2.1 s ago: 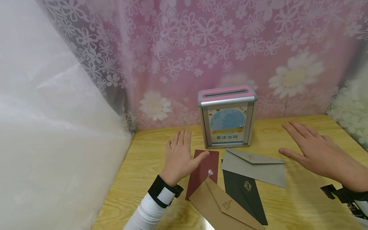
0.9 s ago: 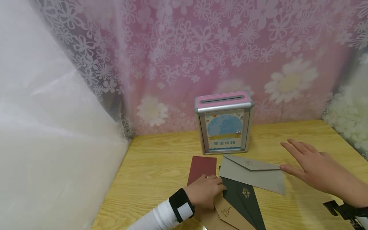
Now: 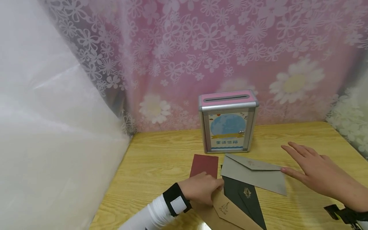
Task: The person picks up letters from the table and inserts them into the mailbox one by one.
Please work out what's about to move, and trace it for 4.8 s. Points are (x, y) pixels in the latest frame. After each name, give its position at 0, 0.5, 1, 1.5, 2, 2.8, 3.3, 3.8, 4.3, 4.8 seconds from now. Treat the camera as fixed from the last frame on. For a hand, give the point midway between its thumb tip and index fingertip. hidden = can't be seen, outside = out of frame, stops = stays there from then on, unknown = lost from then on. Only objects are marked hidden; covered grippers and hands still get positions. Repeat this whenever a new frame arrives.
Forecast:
tan kraft envelope: (227, 217) (234, 196) (241, 146) (236, 120) (234, 90) (231, 64) (231, 66) (232, 65) (225, 78) (224, 85)
left hand: (218, 198) (216, 182) (223, 153) (223, 128) (220, 106) (219, 85) (217, 86) (218, 86) (214, 81) (210, 74)
right hand: (283, 157) (274, 159) (252, 164) (248, 138) (252, 110) (245, 74) (244, 77) (246, 76) (241, 87) (239, 83)

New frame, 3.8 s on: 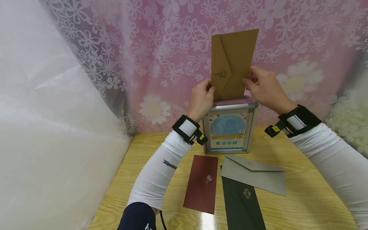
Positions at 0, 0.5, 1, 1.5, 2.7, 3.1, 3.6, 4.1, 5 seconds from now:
tan kraft envelope: (232, 66) (224, 79) (223, 86) (225, 92) hidden hidden hidden hidden hidden
left hand: (218, 87) (214, 82) (210, 75) (213, 87) (214, 97) (206, 101) (196, 117) (200, 145) (206, 170)
right hand: (245, 77) (240, 88) (238, 84) (239, 82) (240, 96) (254, 99) (266, 109) (266, 127) (266, 139)

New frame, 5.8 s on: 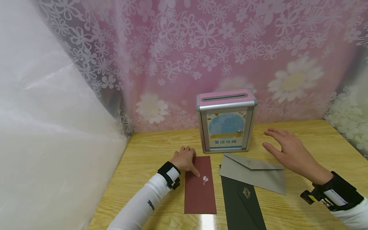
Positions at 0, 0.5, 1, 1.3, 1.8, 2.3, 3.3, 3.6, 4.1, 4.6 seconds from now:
dark red envelope: (199, 183) (199, 183) (195, 182) (195, 179) (199, 171) (216, 162) (236, 104) (234, 83) (233, 69) (230, 74)
left hand: (200, 165) (199, 164) (196, 155) (197, 150) (200, 148) (211, 142) (220, 108) (218, 92) (216, 80) (215, 84)
right hand: (265, 139) (265, 140) (264, 141) (261, 145) (240, 158) (229, 162) (249, 105) (248, 84) (245, 72) (241, 76)

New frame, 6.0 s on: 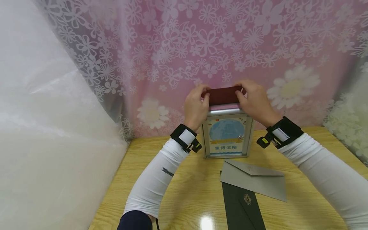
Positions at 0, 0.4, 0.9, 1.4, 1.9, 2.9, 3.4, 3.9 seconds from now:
left hand: (212, 91) (211, 99) (212, 102) (212, 103) (209, 108) (217, 143) (234, 162) (245, 176)
right hand: (237, 89) (236, 96) (236, 99) (241, 99) (254, 102) (266, 122) (267, 135) (271, 143)

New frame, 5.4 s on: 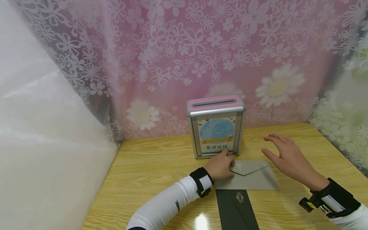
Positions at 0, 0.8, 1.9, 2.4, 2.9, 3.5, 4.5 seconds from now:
light gray envelope: (246, 175) (244, 169) (237, 136) (237, 124) (229, 115) (221, 90) (216, 74)
left hand: (236, 171) (233, 159) (222, 140) (222, 132) (217, 124) (211, 102) (206, 87)
right hand: (264, 145) (269, 143) (269, 134) (249, 136) (241, 121) (236, 96) (229, 80)

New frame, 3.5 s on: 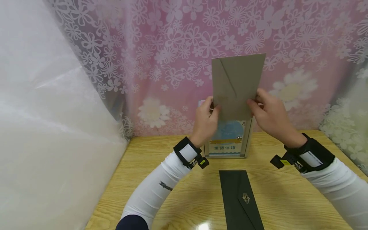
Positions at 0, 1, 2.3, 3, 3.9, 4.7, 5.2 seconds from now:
light gray envelope: (236, 90) (231, 76) (226, 94) (225, 101) hidden hidden hidden
left hand: (223, 103) (219, 88) (214, 84) (216, 98) (215, 103) (217, 118) (224, 140)
right hand: (249, 97) (242, 82) (241, 79) (240, 95) (241, 102) (256, 109) (263, 119)

